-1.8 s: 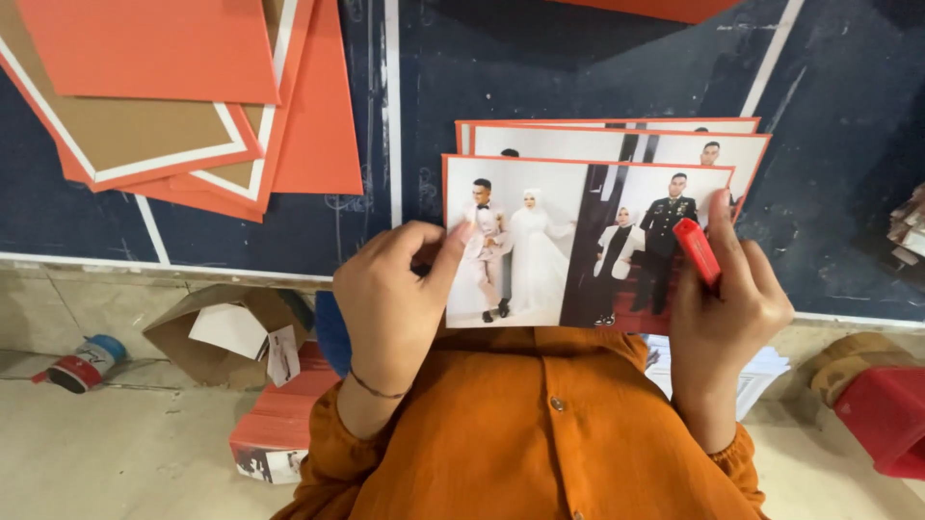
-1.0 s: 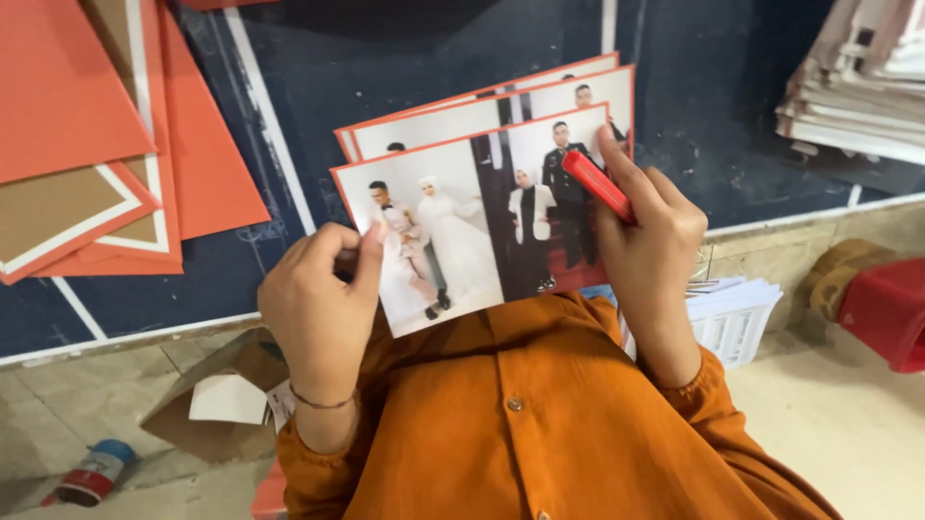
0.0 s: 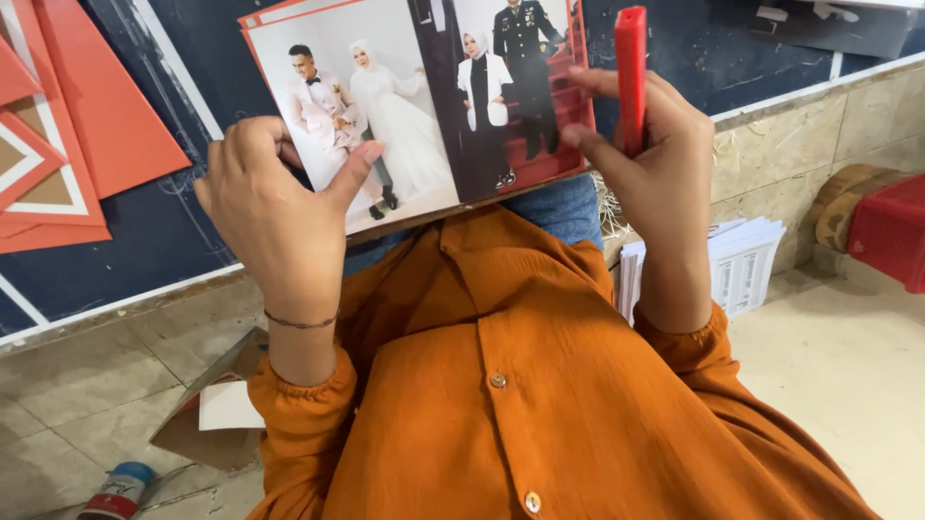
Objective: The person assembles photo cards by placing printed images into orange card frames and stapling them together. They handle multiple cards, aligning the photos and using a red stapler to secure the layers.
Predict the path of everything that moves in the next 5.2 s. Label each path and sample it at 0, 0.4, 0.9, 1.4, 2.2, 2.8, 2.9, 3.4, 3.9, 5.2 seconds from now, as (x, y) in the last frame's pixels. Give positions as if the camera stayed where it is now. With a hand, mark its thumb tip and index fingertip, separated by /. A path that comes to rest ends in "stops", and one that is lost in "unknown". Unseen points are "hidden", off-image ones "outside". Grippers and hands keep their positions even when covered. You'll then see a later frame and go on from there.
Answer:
red stapler-like hand tool: (632, 79) (640, 64) (656, 90) (653, 132) (592, 101) (616, 102) (632, 97) (624, 105) (598, 102) (578, 111)
left hand: (383, 146)/(290, 164) (386, 148)/(285, 153) (386, 147)/(286, 153) (388, 147)/(285, 150) (397, 146)/(289, 147) (393, 149)/(287, 149) (392, 149)/(287, 148) (388, 147)/(286, 153) (388, 146)/(284, 150) (342, 123)/(287, 144)
right hand: (564, 128)/(577, 76) (564, 116)/(585, 89) (588, 144)/(595, 155) (598, 175)/(581, 172) (565, 150)/(593, 179) (574, 161)/(590, 163) (589, 158)/(605, 155) (572, 159)/(592, 163) (581, 162)/(596, 164) (569, 130)/(574, 116)

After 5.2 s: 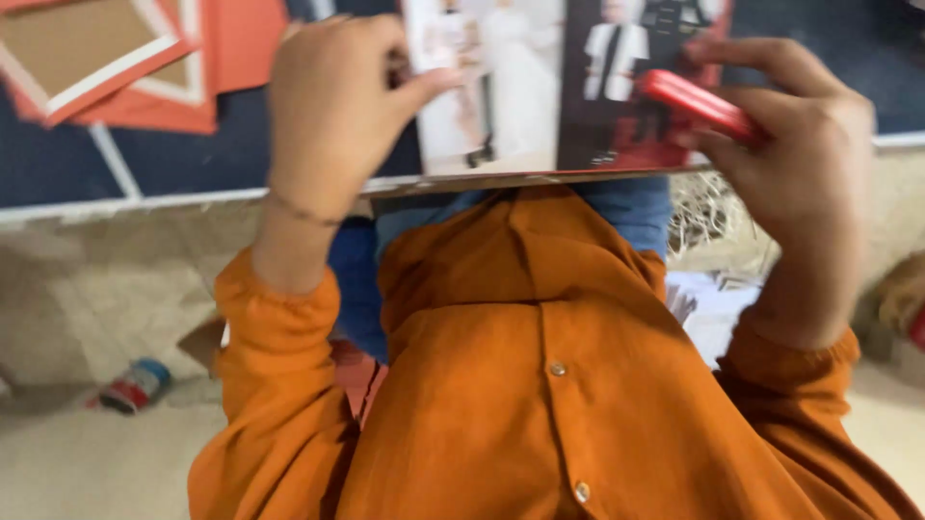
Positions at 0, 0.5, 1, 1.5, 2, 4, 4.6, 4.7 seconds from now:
red stapler-like hand tool: (704, 107) (693, 109) (687, 106) (652, 167) (791, 159) hidden (877, 262) (712, 285)
wedding couple photo print: (564, 72) (562, 74) (617, 107) (676, 35) (765, 42) hidden outside (513, 84)
orange card frame with brown panel: (564, 77) (549, 84) (518, 56) (476, 4) (522, 112) (525, 83) (545, 50) (545, 50)
left hand: (459, 70)/(402, 79) (469, 71)/(402, 68) (561, 90)/(557, 72) (493, 84)/(517, 37) (637, 131)/(578, 9) (646, 157)/(641, 52) (374, 45)/outside (398, 87)/(398, 52)
right hand: (688, 125)/(698, 112) (677, 126)/(702, 113) (689, 109)/(682, 95) (591, 183)/(660, 157) (716, 134)/(736, 170) unknown

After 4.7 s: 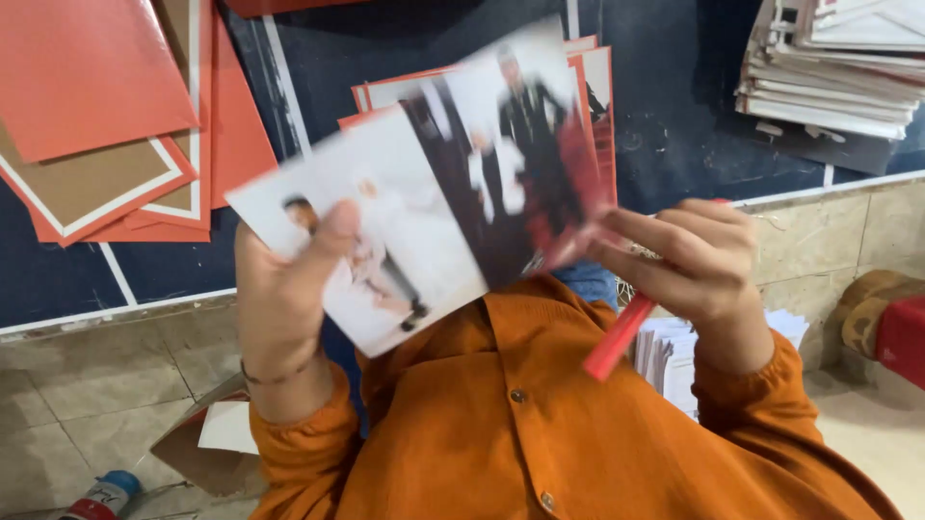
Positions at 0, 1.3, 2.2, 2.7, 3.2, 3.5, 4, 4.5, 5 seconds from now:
red stapler-like hand tool: (622, 332) (585, 194) (586, 179) (583, 175) (596, 163) (608, 158) (606, 152) (580, 166) (583, 147)
wedding couple photo print: (441, 195) (472, 183) (474, 170) (474, 168) (482, 162) stops
left hand: (351, 208)/(351, 180) (360, 211)/(356, 237) (363, 198)/(356, 226) (361, 195)/(354, 224) (371, 176)/(362, 204) (367, 167)/(364, 200) (366, 164)/(362, 197) (372, 174)/(364, 198) (375, 166)/(367, 189)
right hand: (588, 255)/(584, 246) (601, 133)/(580, 97) (611, 129)/(579, 87) (599, 124)/(579, 84) (602, 127)/(583, 85) (606, 118)/(590, 83) (599, 115)/(588, 80) (602, 137)/(582, 82) (605, 133)/(583, 73)

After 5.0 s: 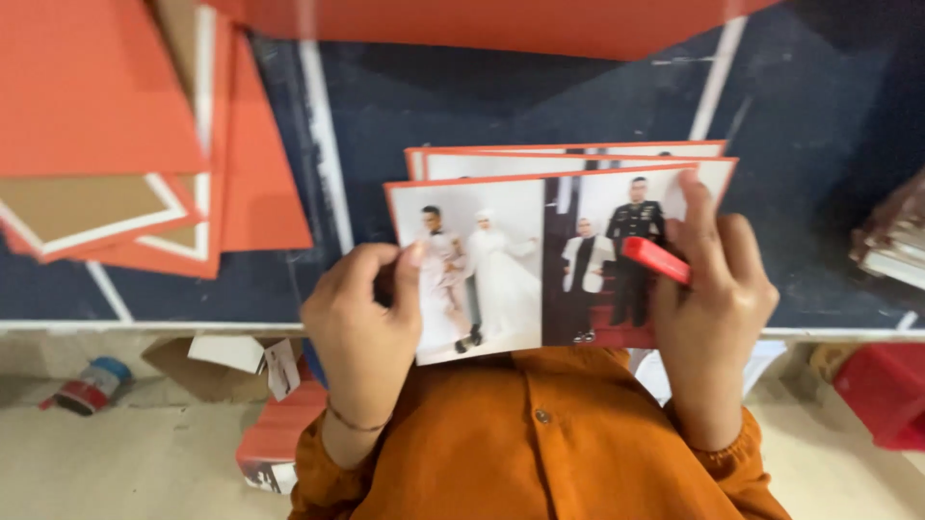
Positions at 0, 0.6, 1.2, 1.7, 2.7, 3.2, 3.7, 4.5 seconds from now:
red stapler-like hand tool: (658, 260) (657, 253) (838, 264) (760, 277) (666, 284) stops
left hand: (415, 247)/(401, 267) (415, 245)/(399, 276) (415, 240)/(396, 273) (412, 231)/(388, 269) (412, 229)/(389, 261) (415, 233)/(390, 264) stops
right hand: (686, 246)/(686, 180) (680, 225)/(682, 180) (708, 263)/(728, 211) (667, 285)/(671, 280) (652, 320)/(667, 332) (647, 315)/(667, 326) (648, 317)/(677, 336) (651, 313)/(695, 343)

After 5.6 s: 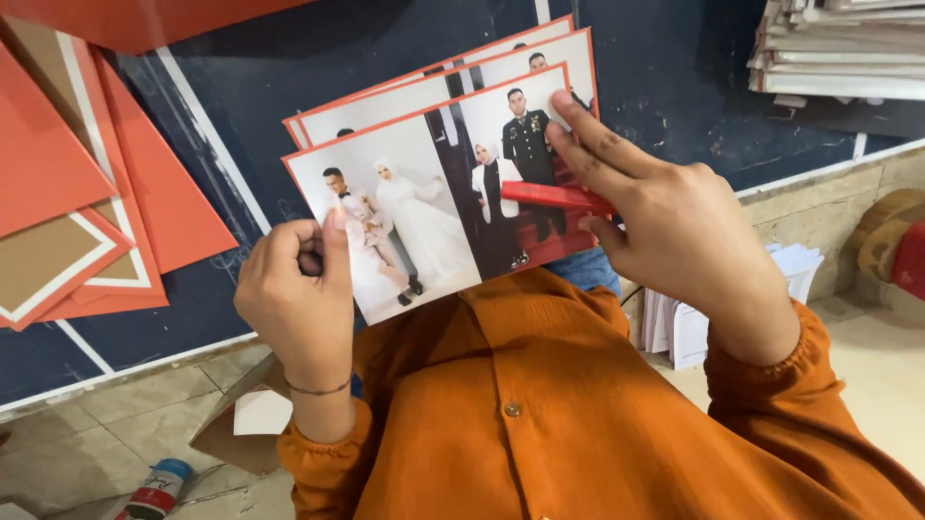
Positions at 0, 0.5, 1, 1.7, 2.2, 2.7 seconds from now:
red stapler-like hand tool: (561, 198) (560, 209) (457, 196) (291, 175) (423, 339) (487, 211)
wedding couple photo print: (452, 198) (454, 201) (451, 208) (415, 231) (430, 228) (315, 286)
orange card frame with brown panel: (451, 194) (451, 194) (451, 194) (419, 227) (430, 228) (329, 271)
left hand: (332, 213)/(323, 249) (330, 212)/(318, 259) (316, 207)/(307, 246) (379, 320)/(344, 325) (416, 327)/(314, 256) (348, 324)/(330, 297)
right hand: (612, 214)/(550, 129) (590, 196)/(606, 207) unknown

